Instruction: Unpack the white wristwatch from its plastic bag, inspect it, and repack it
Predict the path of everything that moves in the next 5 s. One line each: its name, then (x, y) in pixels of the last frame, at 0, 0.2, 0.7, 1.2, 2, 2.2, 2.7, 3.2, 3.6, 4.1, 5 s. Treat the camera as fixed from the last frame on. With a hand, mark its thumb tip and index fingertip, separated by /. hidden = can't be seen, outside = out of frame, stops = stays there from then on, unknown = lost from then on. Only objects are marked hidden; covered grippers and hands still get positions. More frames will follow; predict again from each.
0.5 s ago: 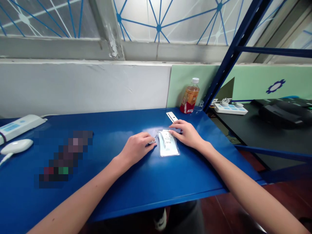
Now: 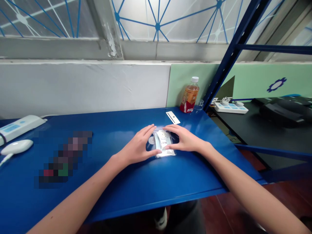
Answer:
clear plastic bag with white insert and round tag: (163, 143) (163, 143) (162, 144) (161, 142) (160, 141) (160, 141) (160, 141) (160, 140) (160, 137) (161, 141) hidden
left hand: (160, 150)/(158, 128) (160, 154)/(158, 131) (161, 158)/(159, 132) (151, 142)/(152, 129) (157, 153)/(152, 134) (157, 153)/(152, 134) (157, 152)/(154, 134) (158, 151)/(160, 133) (155, 142)/(160, 133) (156, 137)/(157, 131) unknown
right hand: (167, 150)/(161, 130) (170, 154)/(164, 129) (171, 155)/(162, 129) (171, 142)/(171, 136) (172, 149)/(166, 131) (172, 148)/(167, 131) (172, 147)/(166, 131) (171, 146)/(166, 132) (171, 142)/(164, 136) (169, 132)/(169, 130) unknown

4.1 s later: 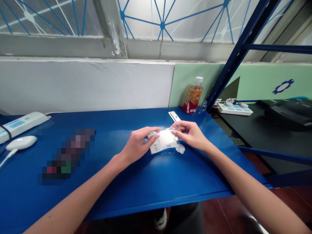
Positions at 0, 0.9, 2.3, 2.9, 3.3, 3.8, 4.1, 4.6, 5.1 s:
white wristwatch: hidden hidden hidden hidden hidden (171, 138) (172, 138) (176, 138) (178, 133)

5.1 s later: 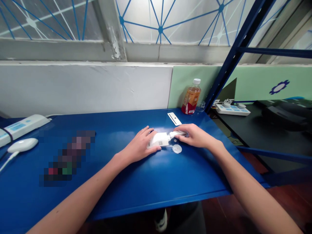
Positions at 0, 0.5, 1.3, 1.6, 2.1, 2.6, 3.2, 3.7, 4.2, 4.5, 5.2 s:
white wristwatch: (177, 134) (193, 119) (170, 121) (169, 124) (166, 128) (170, 125) (170, 125) (171, 124) (170, 125) stops
left hand: (160, 148)/(157, 133) (159, 149)/(157, 133) (174, 139)/(174, 140) (174, 132)/(178, 140) (169, 135)/(177, 142) (162, 144)/(164, 143) (70, 177)/(56, 156) (112, 155)/(114, 144) (85, 173)/(81, 180) (80, 180)/(75, 187) (84, 186)/(80, 195)
right hand: (176, 137)/(172, 135) (190, 112)/(190, 118) (169, 112)/(164, 107) (167, 114)/(160, 110) (171, 112)/(155, 114) (173, 112)/(160, 112) (174, 112)/(162, 112) (175, 111)/(163, 111) (174, 113)/(162, 113) stops

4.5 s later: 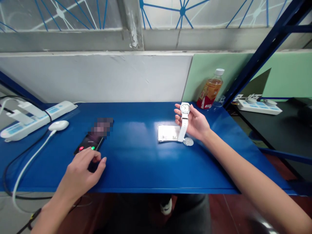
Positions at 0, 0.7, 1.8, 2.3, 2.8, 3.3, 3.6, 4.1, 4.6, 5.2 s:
white wristwatch: (185, 118) (184, 119) (185, 115) (184, 125) (184, 118) (183, 121) (182, 120) (189, 118) (189, 126) (186, 129)
left hand: (103, 158)/(99, 162) (107, 163)/(104, 169) (186, 128)/(188, 132) (189, 131)/(197, 135) (186, 130)/(192, 127) (184, 126)/(189, 132) (180, 123)/(184, 129) (178, 136)/(175, 120) (172, 138)/(173, 126) (173, 137)/(172, 127)
right hand: (190, 106)/(178, 105) (189, 106)/(177, 105) (193, 100)/(182, 101) (187, 104)/(181, 101) (186, 106)/(179, 103) (184, 110)/(176, 105) (183, 111)/(175, 105) (195, 112)/(190, 113) (195, 121)/(191, 123) (189, 124)/(190, 125)

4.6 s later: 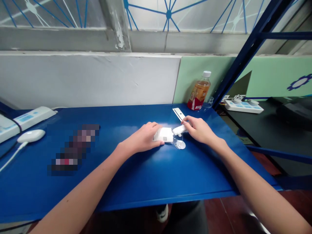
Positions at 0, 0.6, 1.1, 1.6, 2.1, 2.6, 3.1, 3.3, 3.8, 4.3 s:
right hand: (185, 123)/(182, 126) (179, 127)/(181, 128) (183, 128)/(176, 124) (179, 132)/(171, 125) (186, 127)/(179, 125) (179, 127)/(176, 127) (174, 132)/(172, 132) (173, 134)/(171, 132) (172, 137)/(170, 134) (172, 138)/(170, 137)

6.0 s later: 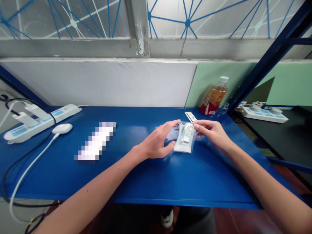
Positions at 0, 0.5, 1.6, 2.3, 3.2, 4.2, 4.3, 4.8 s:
clear plastic bag with white insert and round tag: (185, 137) (184, 144) (176, 140) (177, 139) (177, 138) (180, 137) (179, 138) (178, 140)
white wristwatch: (187, 133) (183, 139) (178, 137) (180, 137) (181, 137) hidden hidden hidden
left hand: (175, 143)/(181, 120) (180, 157)/(182, 131) (167, 140)/(170, 124) (171, 149)/(172, 131) (173, 147)/(178, 135) (177, 143)/(178, 127) (176, 148)/(177, 127) (174, 149)/(173, 130)
right hand: (194, 126)/(190, 125) (188, 132)/(185, 130) (187, 143)/(184, 134) (189, 150)/(183, 132) (189, 149)/(183, 131) (188, 131)/(187, 130) (187, 131)/(186, 131) (186, 149)/(181, 130)

